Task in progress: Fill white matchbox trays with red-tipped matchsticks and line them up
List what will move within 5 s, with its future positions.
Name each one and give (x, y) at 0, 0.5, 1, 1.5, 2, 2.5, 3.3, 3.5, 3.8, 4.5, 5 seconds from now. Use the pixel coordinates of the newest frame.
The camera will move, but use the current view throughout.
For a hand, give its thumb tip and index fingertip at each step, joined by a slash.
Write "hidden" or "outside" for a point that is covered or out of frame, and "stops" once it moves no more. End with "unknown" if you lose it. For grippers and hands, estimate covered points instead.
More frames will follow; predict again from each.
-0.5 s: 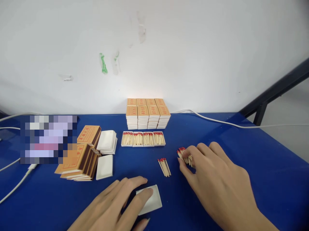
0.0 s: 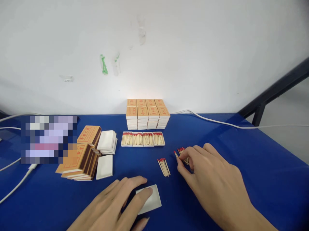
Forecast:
red-tipped matchstick: (177, 157) (168, 164) (167, 165) (169, 163) (169, 162) (169, 161) (169, 161) (169, 164) (168, 164) (168, 164) hidden
red-tipped matchstick: hidden hidden hidden hidden hidden hidden hidden hidden hidden (178, 159) (171, 162)
left hand: (146, 209)/(150, 189) (144, 211)/(150, 191) (142, 208)/(150, 191) (143, 211)/(150, 191) (142, 209)/(149, 191) (141, 211)/(150, 194) (140, 211)/(150, 192) (141, 209)/(150, 191) (138, 209)/(149, 191) (143, 209)/(150, 191) (140, 209)/(149, 192)
right hand: (182, 155)/(188, 167) (169, 163)/(173, 172) (167, 162)/(175, 174) (170, 161)/(175, 171) (171, 158)/(177, 170) (170, 158)/(174, 169) (170, 157)/(175, 163) (169, 158)/(173, 165) (169, 157)/(176, 166) (186, 164)/(188, 171) (173, 157)/(176, 167)

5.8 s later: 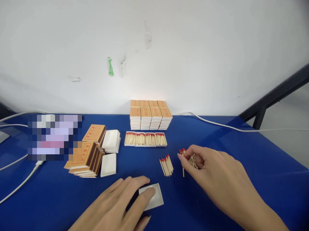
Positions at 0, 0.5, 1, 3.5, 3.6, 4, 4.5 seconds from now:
red-tipped matchstick: (182, 158) (173, 161) (169, 164) hidden hidden hidden hidden
red-tipped matchstick: hidden hidden hidden hidden hidden (184, 156) (177, 158)
right hand: (179, 155)/(187, 166) (176, 160)/(178, 167) (173, 158)/(176, 167) (184, 159)/(188, 164) (178, 160)/(182, 167) (182, 151)/(185, 156) (183, 159)/(184, 166)

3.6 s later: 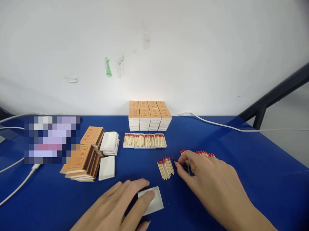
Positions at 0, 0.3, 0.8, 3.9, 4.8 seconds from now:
red-tipped matchstick: hidden (184, 158) (177, 159) hidden hidden
left hand: (144, 212)/(151, 193) (143, 213)/(152, 193) (143, 211)/(152, 192) (149, 230)/(157, 190) (140, 217)/(156, 196)
right hand: (178, 162)/(182, 169) (182, 153)/(185, 158) (183, 161)/(185, 168) (177, 161)/(180, 171) (182, 159)/(182, 162)

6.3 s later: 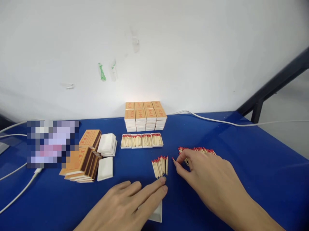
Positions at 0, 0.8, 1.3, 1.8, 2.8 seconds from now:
red-tipped matchstick: hidden hidden (177, 163) (169, 166) (168, 166)
left hand: (162, 224)/(167, 188) (156, 222)/(164, 193) (159, 218)/(163, 186) (150, 213)/(160, 191) (145, 213)/(157, 195)
right hand: (180, 160)/(180, 167) (179, 160)/(181, 167) (178, 161)/(181, 168) (167, 158)/(174, 168) (178, 152)/(186, 157)

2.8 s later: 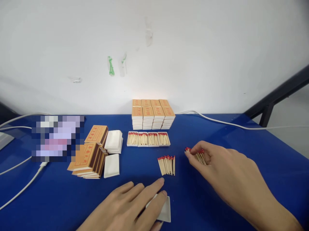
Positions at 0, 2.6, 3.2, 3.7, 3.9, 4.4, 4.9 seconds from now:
red-tipped matchstick: hidden (183, 156) (172, 164) (174, 166) (174, 166) hidden hidden
red-tipped matchstick: hidden hidden hidden hidden (188, 158) (176, 169) (175, 169)
left hand: (155, 213)/(165, 195) (148, 208)/(163, 195) (149, 208)/(163, 193) (150, 213)/(163, 195) stops
right hand: (186, 152)/(193, 158) (184, 155)/(188, 163) (173, 161)/(181, 173) (187, 150)/(194, 157) (191, 158)/(197, 167) (174, 161)/(185, 172) (170, 159)/(180, 171)

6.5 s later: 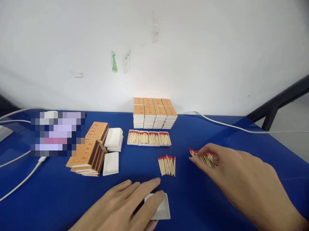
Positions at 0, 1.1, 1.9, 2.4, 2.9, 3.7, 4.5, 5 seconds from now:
red-tipped matchstick: (195, 158) (180, 153) (176, 150) (176, 150) (176, 150) (175, 159) hidden hidden
red-tipped matchstick: hidden hidden hidden hidden hidden hidden (189, 154) (179, 156)
right hand: (193, 156)/(203, 161) (174, 156)/(183, 170) (187, 157)/(191, 163) (175, 158)/(184, 172) (177, 146)/(183, 154) (176, 159)/(184, 171) (190, 152)/(195, 156) (179, 157)/(188, 168)

